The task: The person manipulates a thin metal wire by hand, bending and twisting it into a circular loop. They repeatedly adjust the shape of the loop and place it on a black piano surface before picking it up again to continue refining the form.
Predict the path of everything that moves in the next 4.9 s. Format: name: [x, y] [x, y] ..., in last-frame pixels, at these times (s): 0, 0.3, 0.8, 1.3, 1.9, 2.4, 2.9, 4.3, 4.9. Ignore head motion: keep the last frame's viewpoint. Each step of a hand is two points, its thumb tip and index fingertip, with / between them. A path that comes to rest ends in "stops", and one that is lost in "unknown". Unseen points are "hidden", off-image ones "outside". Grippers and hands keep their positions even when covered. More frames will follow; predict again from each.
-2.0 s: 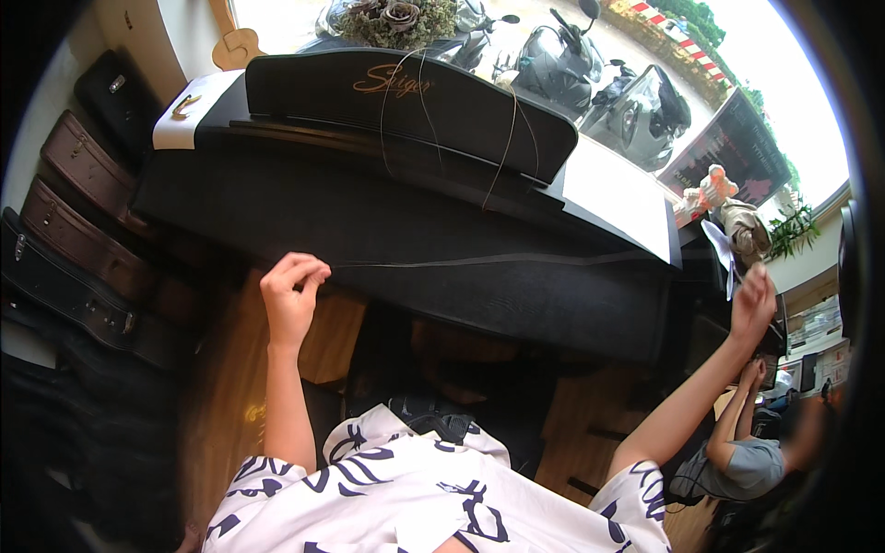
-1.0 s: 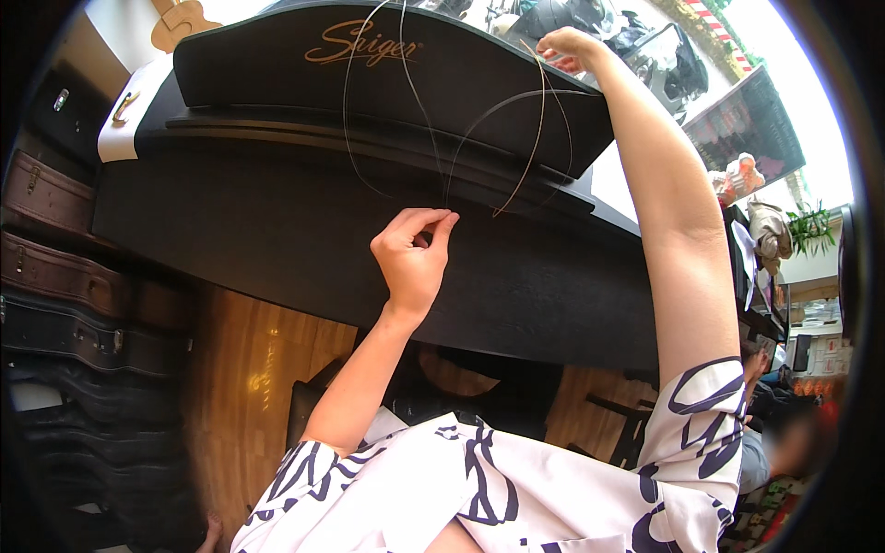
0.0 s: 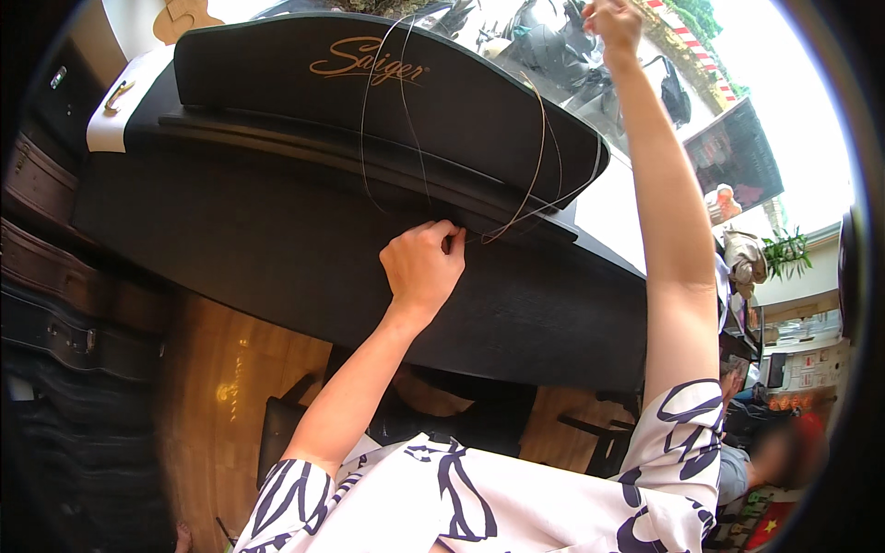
thin silver wire string: [595, 169] [544, 160] [570, 234] [585, 254] [564, 260] [536, 119] [511, 101] [447, 86] [447, 86]
left hand: [461, 230]/[454, 236] [461, 232]/[455, 238] [466, 232]/[460, 240] [467, 230]/[460, 237] [461, 221]/[455, 226] [461, 220]/[456, 222] [462, 214]/[456, 207] [445, 228]/[433, 240] [433, 229]/[419, 238]

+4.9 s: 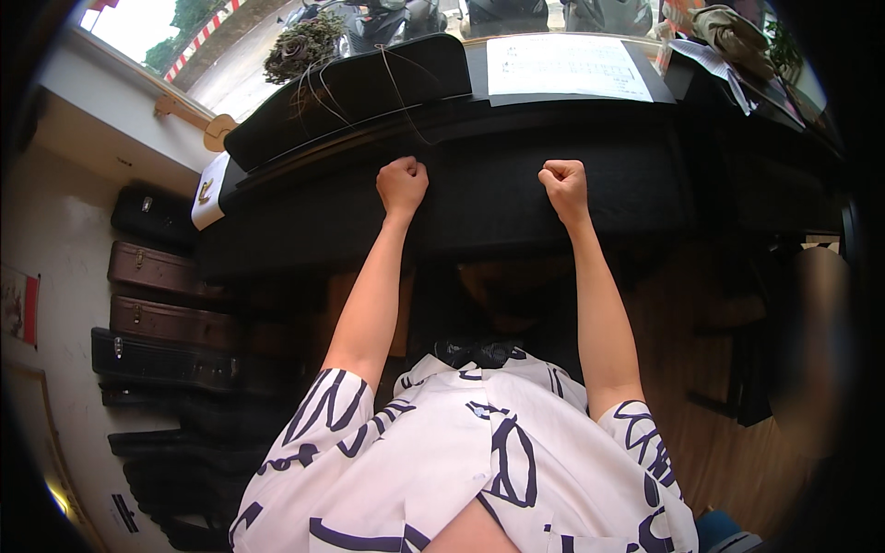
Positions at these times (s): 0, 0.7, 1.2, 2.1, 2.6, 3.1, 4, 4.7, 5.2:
brass-colored wire string: [387, 66] [387, 66] [387, 66] [387, 66] [387, 66] [387, 66] [399, 82] [404, 96] [441, 153]
left hand: [417, 164]/[412, 175] [389, 199]/[361, 182] [309, 191]/[285, 190] [294, 187]/[273, 191] [298, 195]/[280, 194] [343, 201]/[324, 192] [428, 152]/[433, 150] [449, 159]/[457, 162] [412, 49]/[424, 51]
right hand: [542, 173]/[560, 185] [532, 169]/[541, 139] [599, 150]/[610, 127] [627, 129]/[636, 131] [620, 138]/[629, 132] [611, 151]/[622, 132] [511, 224]/[508, 218] [468, 215]/[475, 235] [494, 316]/[509, 336]

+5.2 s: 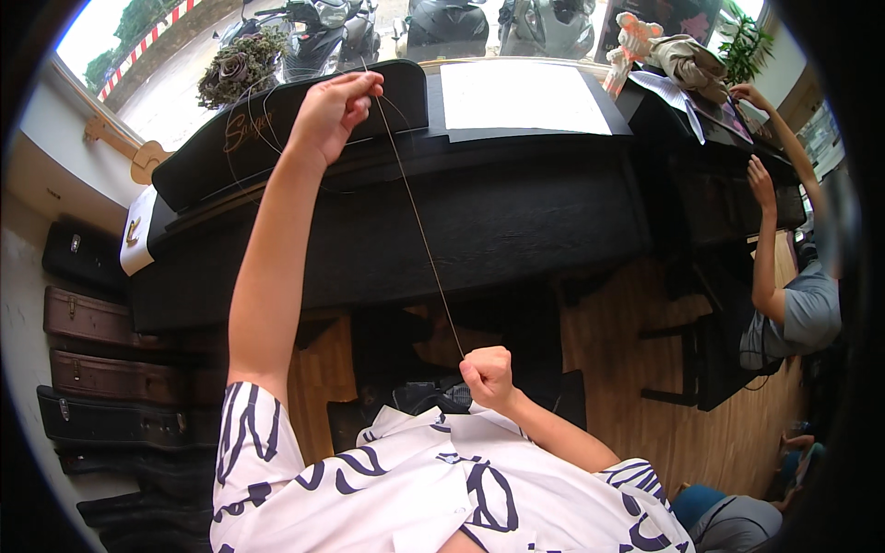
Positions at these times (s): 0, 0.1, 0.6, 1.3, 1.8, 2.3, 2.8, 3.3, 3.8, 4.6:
thin silver wire string: [267, 113] [267, 113] [371, 94] [344, 100] [344, 100] [344, 100] [344, 100] [344, 93] [340, 73] [326, 108]
brass-colored wire string: [412, 200] [414, 201] [420, 196] [425, 205] [465, 201] [501, 210] [548, 225] [623, 247] [587, 249] [578, 261]
left hand: [371, 76]/[382, 80] [368, 58]/[378, 62] [372, 19]/[382, 23] [356, 26]/[358, 29] [366, 31]/[366, 35] [370, 30]/[370, 35] [363, 34]/[355, 37] [395, 35]/[384, 44] [364, 40]/[351, 48] [471, 181]/[462, 179]
right hand: [462, 362]/[477, 379] [464, 369]/[481, 385] [472, 392]/[485, 405] [499, 406]/[516, 412] [559, 405]/[570, 407] [607, 398]/[609, 407] [657, 405]/[643, 421] [658, 397]/[648, 414] [661, 394]/[651, 409] [666, 396]/[660, 410]

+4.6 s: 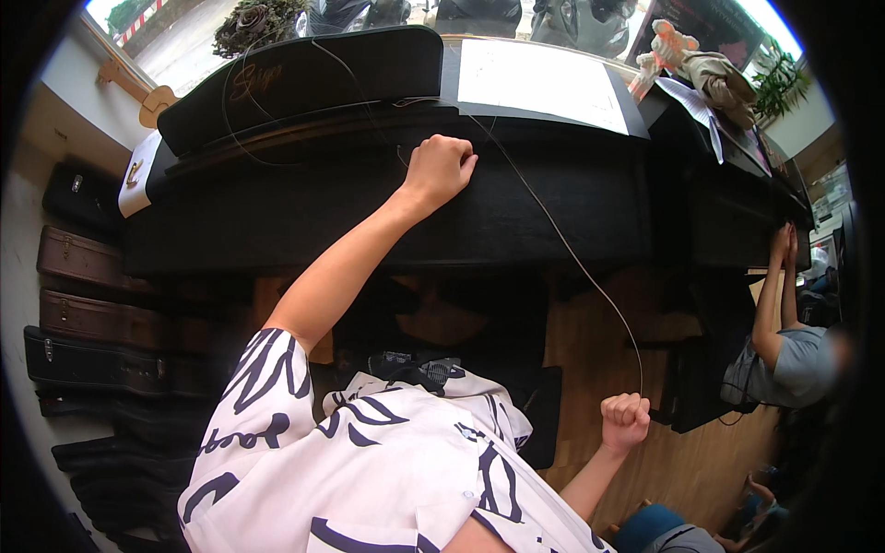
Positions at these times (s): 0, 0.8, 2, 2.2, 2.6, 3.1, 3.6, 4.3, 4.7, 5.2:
brass-colored wire string: [574, 256] [632, 244] [460, 315] [456, 295] [478, 288] [455, 307] [502, 354] [484, 353] [536, 340] [544, 320]
left hand: [479, 158]/[470, 155] [341, 114]/[343, 128] [459, 293]/[470, 297] [448, 295]/[457, 305] [443, 325]/[437, 324] [437, 342]/[424, 330] [478, 338]/[482, 334] [484, 331]/[490, 322] [487, 348]/[502, 340] [492, 333]/[502, 328]
right hand: [641, 412]/[633, 424] [684, 413]/[662, 425] [454, 331]/[459, 366] [441, 318]/[432, 345] [458, 286]/[443, 295] [457, 322]/[453, 339] [501, 368]/[506, 386] [450, 376]/[443, 384] [497, 338]/[483, 332] [513, 320]/[512, 320]

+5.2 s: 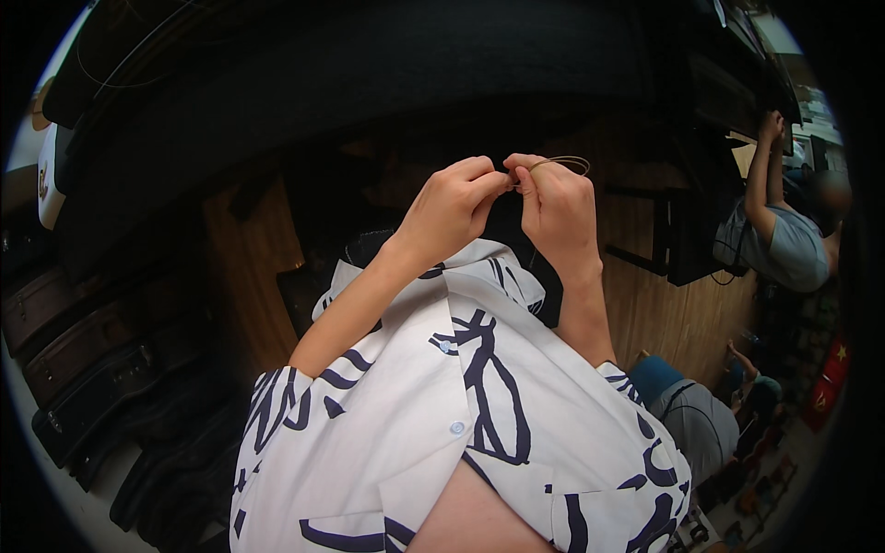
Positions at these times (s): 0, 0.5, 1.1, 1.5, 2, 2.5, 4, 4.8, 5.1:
brass-colored wire string: [557, 166] [556, 185] [488, 192] [464, 240] [495, 207] [496, 186] [473, 211] [502, 232] [502, 198]
left hand: [493, 187]/[504, 181] [415, 176]/[417, 172] [466, 212]/[463, 206] [455, 231]/[445, 218] [461, 212]/[474, 194] [452, 204]/[464, 188] [466, 211]/[464, 198] [478, 237]/[501, 225] [453, 200]/[460, 186]
right hand: [521, 168]/[517, 169] [541, 198]/[544, 206] [486, 212]/[489, 235] [468, 273]/[473, 293] [467, 256]/[442, 261] [456, 222]/[435, 204] [483, 238]/[508, 252] [528, 216]/[532, 242] [547, 180]/[553, 225]

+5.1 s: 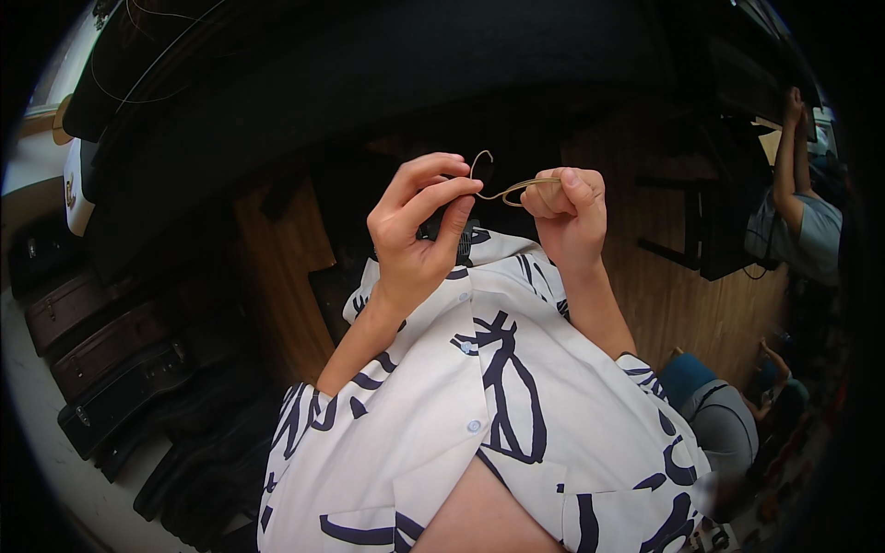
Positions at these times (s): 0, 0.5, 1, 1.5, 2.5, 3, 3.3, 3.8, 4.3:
brass-colored wire string: [520, 189] [516, 174] [522, 183] [499, 191] [491, 191] [517, 194] [526, 190] [509, 181] [512, 176]
left hand: [471, 193]/[477, 179] [491, 201]/[491, 175] [489, 208]/[488, 195] [467, 198]/[462, 193] [484, 192]/[475, 176] [494, 212]/[496, 175] [491, 200]/[495, 182] [475, 182]/[478, 169] [487, 190]/[492, 179]
right hand: [565, 170]/[574, 216] [561, 165]/[564, 216] [565, 161]/[557, 211] [552, 188]/[512, 217] [506, 195]/[505, 201] [567, 164]/[540, 198] [576, 156]/[551, 201] [552, 154]/[529, 200] [548, 150]/[528, 190]

